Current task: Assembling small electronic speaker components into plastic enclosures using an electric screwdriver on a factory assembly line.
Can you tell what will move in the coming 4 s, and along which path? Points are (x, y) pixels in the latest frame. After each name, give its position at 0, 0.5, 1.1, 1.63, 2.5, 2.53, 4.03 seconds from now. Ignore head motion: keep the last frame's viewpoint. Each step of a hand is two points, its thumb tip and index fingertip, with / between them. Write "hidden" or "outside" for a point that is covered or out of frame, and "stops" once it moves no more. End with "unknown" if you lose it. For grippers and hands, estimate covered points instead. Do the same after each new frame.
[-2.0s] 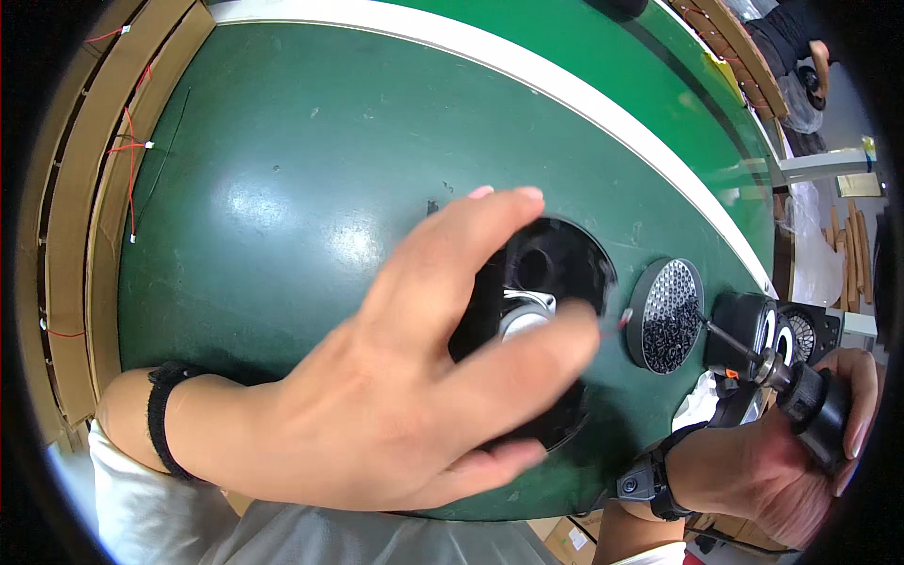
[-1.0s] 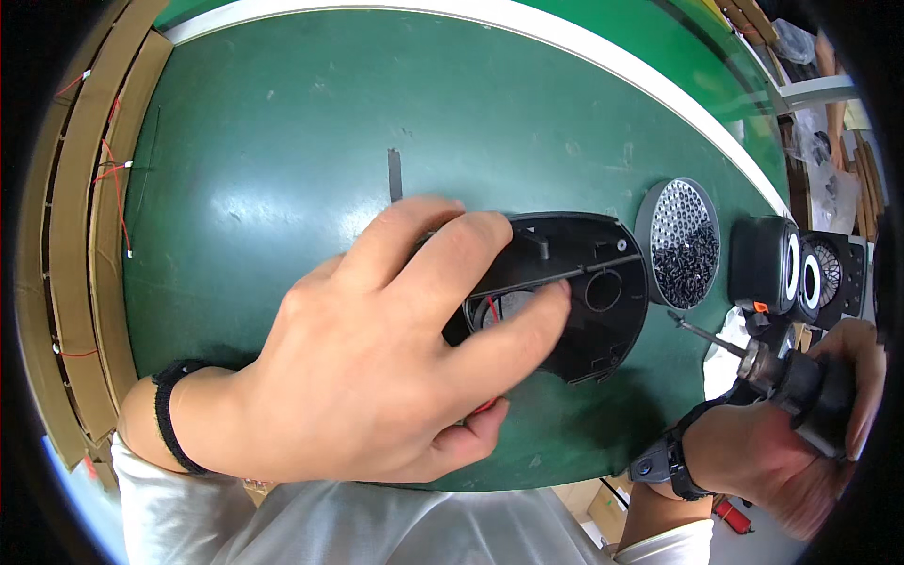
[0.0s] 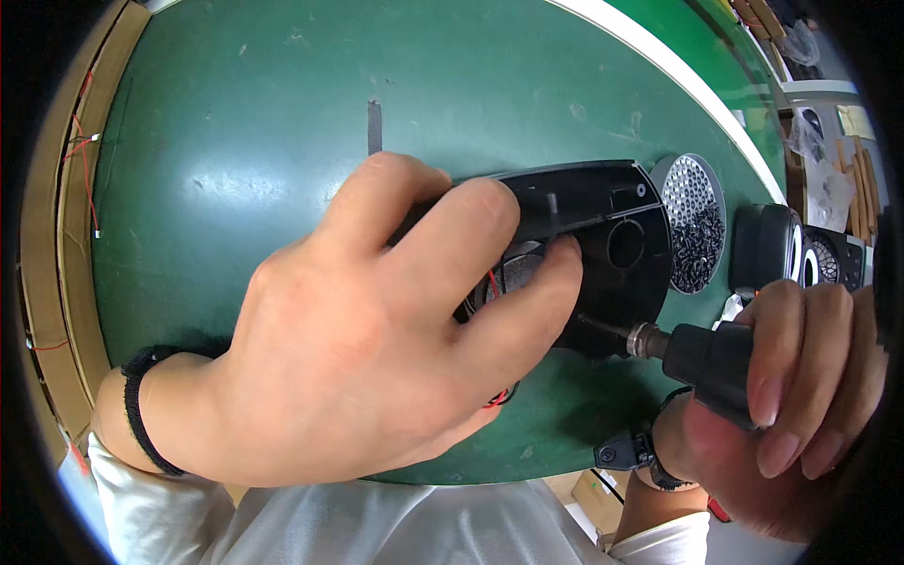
black plastic speaker enclosure: (544, 261) (541, 261) (548, 263) (542, 266) (577, 295) (568, 297) hidden
black electric screwdriver: (734, 370) (718, 358) (731, 352) (731, 346) (829, 390) (827, 383) (861, 287)
left hand: (468, 367)/(549, 269) (468, 372)/(549, 274) (500, 357)/(604, 270) (473, 358)/(546, 279) (503, 363)/(584, 234) (496, 365)/(580, 234) unknown
right hand: (844, 437)/(826, 461) (708, 452)/(772, 449) unknown

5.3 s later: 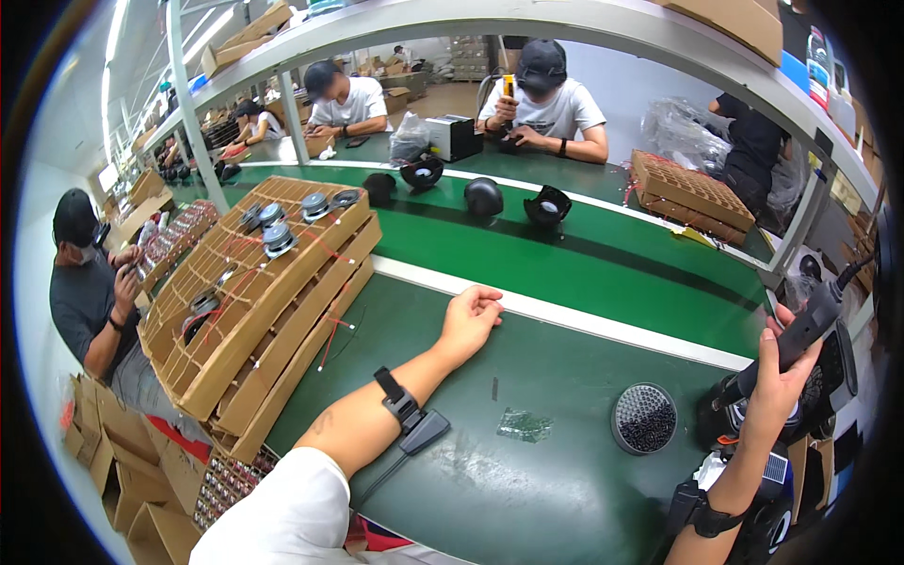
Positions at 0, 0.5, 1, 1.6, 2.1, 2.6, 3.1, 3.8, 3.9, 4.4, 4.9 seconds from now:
black electric screwdriver: (802, 332) (799, 361) (792, 401) (794, 373) stops
left hand: (498, 303)/(500, 295) (513, 308)/(516, 302) (525, 298)/(526, 295) (472, 290)/(476, 280) (484, 292)/(489, 286) (495, 300)/(499, 295) (497, 305)/(502, 302) (500, 315)/(505, 312) stops

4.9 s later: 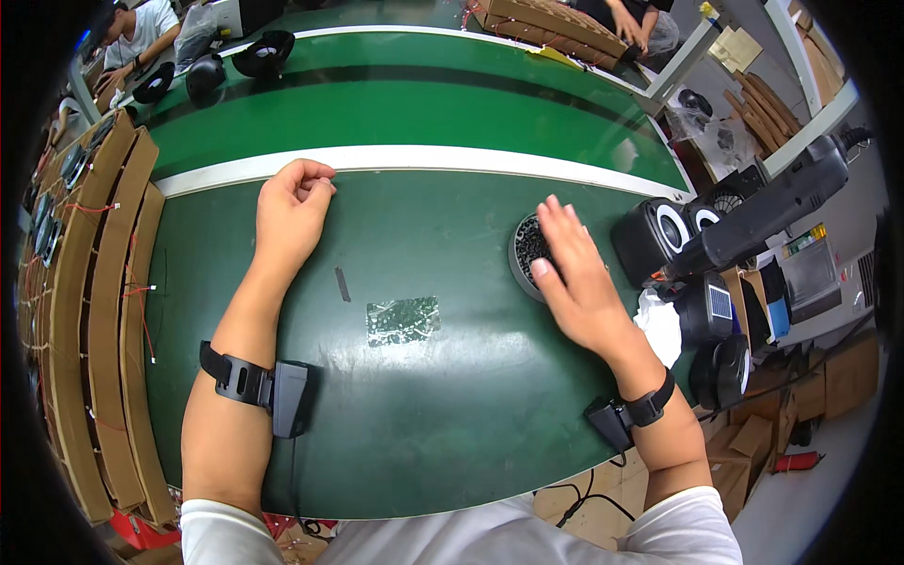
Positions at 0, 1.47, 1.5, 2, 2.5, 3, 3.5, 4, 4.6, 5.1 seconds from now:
round gray screw tray: (548, 256) (548, 256) (548, 256) (548, 256) (548, 256) (548, 256) (548, 256) (533, 266) (540, 257) (540, 257)
right hand: (537, 266)/(542, 219) (553, 320)/(540, 265) (554, 321)/(540, 266) (556, 300)/(539, 248) (561, 298)/(545, 252) (549, 308)/(528, 265) (540, 303)/(532, 243) (514, 306)/(555, 217) (545, 279)/(562, 210) (557, 294)/(556, 272)

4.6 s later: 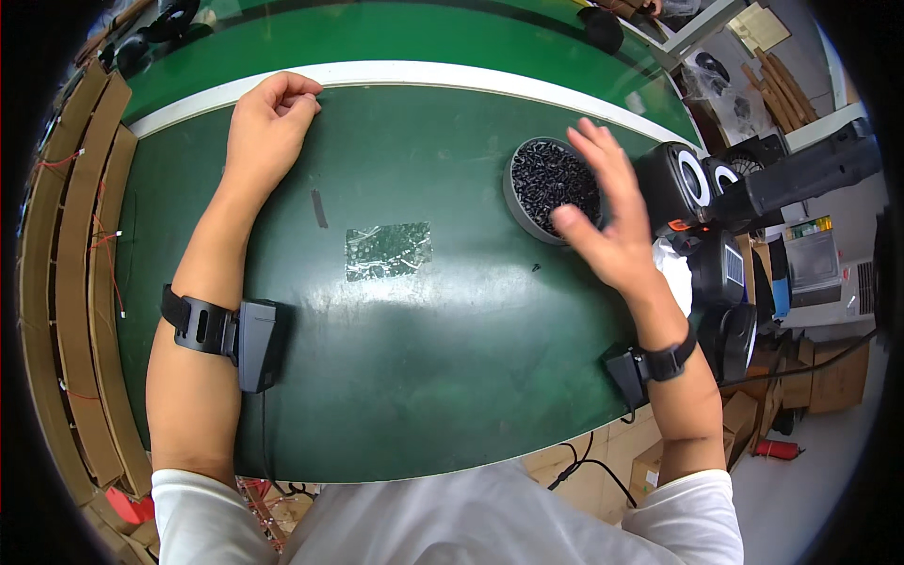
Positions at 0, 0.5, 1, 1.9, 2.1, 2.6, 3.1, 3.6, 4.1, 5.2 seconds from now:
round gray screw tray: (554, 189) (554, 189) (554, 189) (555, 191) (553, 195) (553, 195) (556, 197) (555, 207) (550, 192) (532, 207)
right hand: (555, 216)/(579, 140) (567, 234)/(568, 208) (531, 260)/(540, 183) (534, 241)/(582, 142) (539, 284)/(547, 184) (553, 271)/(552, 192) (537, 245)/(583, 150) (541, 258)/(587, 152) (520, 218)/(541, 146) (507, 249)/(573, 153)

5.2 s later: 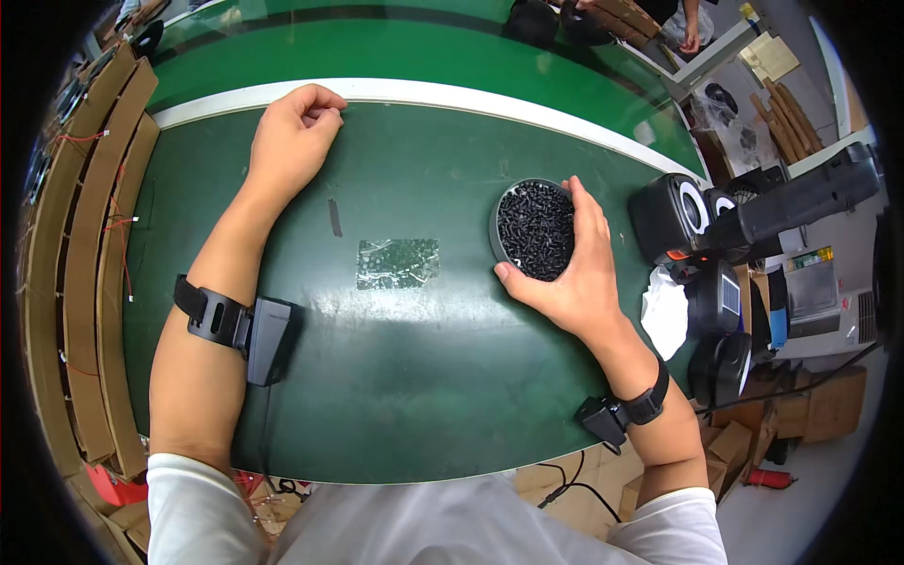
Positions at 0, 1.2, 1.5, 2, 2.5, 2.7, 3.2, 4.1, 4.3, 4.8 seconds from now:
round gray screw tray: (537, 230) (576, 232) (592, 225) (598, 232) (564, 222) (554, 228) stops
right hand: (510, 270)/(579, 180) (536, 278)/(623, 175) (547, 277)/(634, 172) (552, 292)/(635, 175) (524, 265)/(601, 180) (520, 262)/(589, 188) (647, 193)/(605, 174) (615, 254)/(620, 249) (592, 226)/(597, 215) (542, 226)/(536, 207)

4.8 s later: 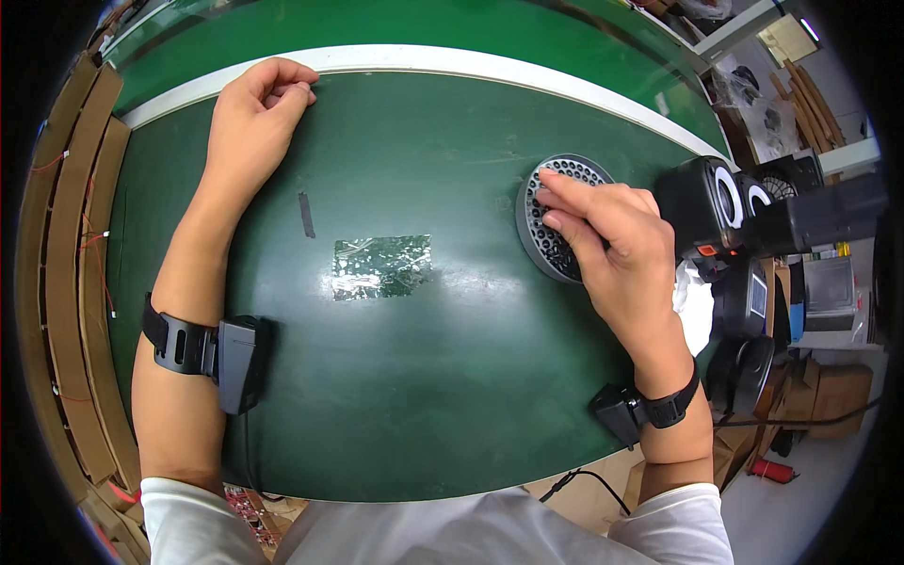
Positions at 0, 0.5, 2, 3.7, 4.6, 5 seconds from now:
black plastic speaker enclosure: outside outside outside outside (547, 14) (476, 86)
right hand: (558, 215)/(552, 193) (565, 226)/(553, 199) (581, 272)/(585, 255) (582, 209)/(573, 172) (632, 240)/(630, 218) (807, 306)/(822, 275)

